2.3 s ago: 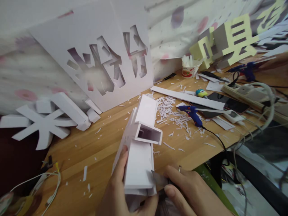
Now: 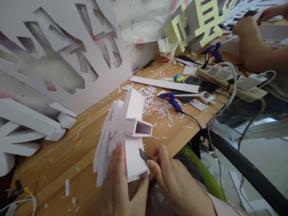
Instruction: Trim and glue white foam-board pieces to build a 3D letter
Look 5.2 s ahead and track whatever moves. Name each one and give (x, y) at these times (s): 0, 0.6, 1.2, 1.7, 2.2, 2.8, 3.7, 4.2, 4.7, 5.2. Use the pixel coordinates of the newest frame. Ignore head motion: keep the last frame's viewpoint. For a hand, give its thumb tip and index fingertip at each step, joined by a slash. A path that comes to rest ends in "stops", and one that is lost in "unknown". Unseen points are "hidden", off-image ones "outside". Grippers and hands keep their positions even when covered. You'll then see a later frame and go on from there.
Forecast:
white foam-board 3D letter: (125, 135) (125, 136) (115, 139) (118, 137) (119, 137) (121, 136) (112, 128) (110, 130) (107, 141) (114, 134)
yellow utility knife: (148, 158) (149, 159) (154, 148) (141, 164) (142, 164) (143, 161) (168, 181) (151, 184) (151, 163) (150, 159)
left hand: (139, 159)/(121, 147) (136, 161)/(118, 146) (115, 161)/(92, 151) (126, 160)/(103, 151) (129, 160)/(104, 151) (130, 159)/(109, 151) (126, 144)/(123, 128) (123, 149)/(124, 133) (124, 162)/(123, 146) (134, 155)/(134, 140)
right hand: (152, 159)/(150, 161) (152, 158)/(151, 159) (154, 148)/(156, 152) (144, 163)/(144, 166) (143, 164)/(144, 165) (140, 160)/(144, 162) (156, 176)/(154, 160) (143, 188)/(147, 188) (150, 169)/(144, 160) (157, 173)/(146, 153)

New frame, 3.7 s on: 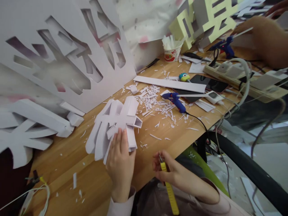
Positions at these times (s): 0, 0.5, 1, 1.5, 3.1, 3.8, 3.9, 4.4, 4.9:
white foam-board 3D letter: (115, 128) (112, 129) (110, 140) (116, 134) (119, 132) stops
yellow utility knife: (168, 183) (150, 184) (151, 164) (152, 160) (149, 162) (147, 163) (148, 164) (146, 160) (149, 162)
left hand: (128, 144)/(124, 128) (125, 148)/(125, 133) (125, 161)/(124, 145) (135, 155)/(135, 140) (134, 156)/(137, 142) stops
right hand: (155, 176)/(154, 160) (142, 187)/(146, 188) (150, 169)/(145, 160) (158, 174)/(147, 153) (152, 174)/(141, 155) (154, 176)/(143, 155) (155, 177)/(143, 155) (156, 176)/(143, 153) (159, 179)/(146, 156)

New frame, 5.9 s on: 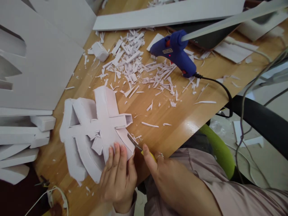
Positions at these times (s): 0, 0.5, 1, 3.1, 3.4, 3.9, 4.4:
white foam-board 3D letter: (95, 133) (95, 133) (95, 133) hidden (49, 183) (43, 183) (40, 175)
yellow utility knife: (148, 155) (147, 154) (146, 154) (180, 160) (154, 154) (160, 158) (160, 158)
right hand: (156, 169)/(140, 148) (154, 168)/(139, 146) (151, 169)/(139, 148) (120, 155)/(129, 155) (110, 140)/(137, 151) outside (93, 187)/(92, 186)

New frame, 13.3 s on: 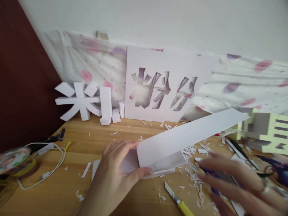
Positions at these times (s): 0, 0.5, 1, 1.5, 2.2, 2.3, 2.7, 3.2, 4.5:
white foam-board 3D letter: (144, 165) (140, 165) (141, 163) (140, 166) (137, 167) stops
yellow utility knife: (182, 206) (188, 210) (195, 199) (212, 174) (272, 117) (269, 122) (198, 148) (156, 136) (154, 138)
long white foam-board strip: (191, 134) (196, 136) (201, 139) (214, 136) outside (280, 78) (203, 125) (171, 123) (173, 124)
left hand: (148, 163)/(140, 145) (144, 162)/(136, 145) (145, 163)/(139, 145) (149, 169)/(140, 145) (178, 109)/(162, 121) (179, 101)/(168, 111) (163, 123)/(158, 123) (151, 135)/(148, 132) (152, 136)/(150, 134)
right hand: (206, 184)/(190, 170) outside/(187, 210) unknown

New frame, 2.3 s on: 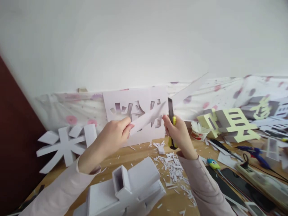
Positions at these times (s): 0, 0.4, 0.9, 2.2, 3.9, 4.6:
yellow utility knife: (172, 127) (173, 158) (146, 159) (145, 162) (168, 175) hidden
long white foam-board strip: (170, 103) (171, 136) (155, 141) (157, 142) (152, 145) (152, 145)
small white foam-board rectangle: hidden hidden hidden hidden (118, 178) (115, 172)
left hand: (132, 126)/(125, 135) (143, 144)/(139, 145) (140, 159)/(138, 158) (142, 161)/(140, 159) (115, 166)/(115, 176) (107, 171)/(110, 192)
right hand: (162, 116)/(164, 126) (164, 148)/(164, 148) (145, 166)/(147, 161) (144, 169)/(145, 163) (174, 155)/(174, 157) (121, 166)/(123, 179)

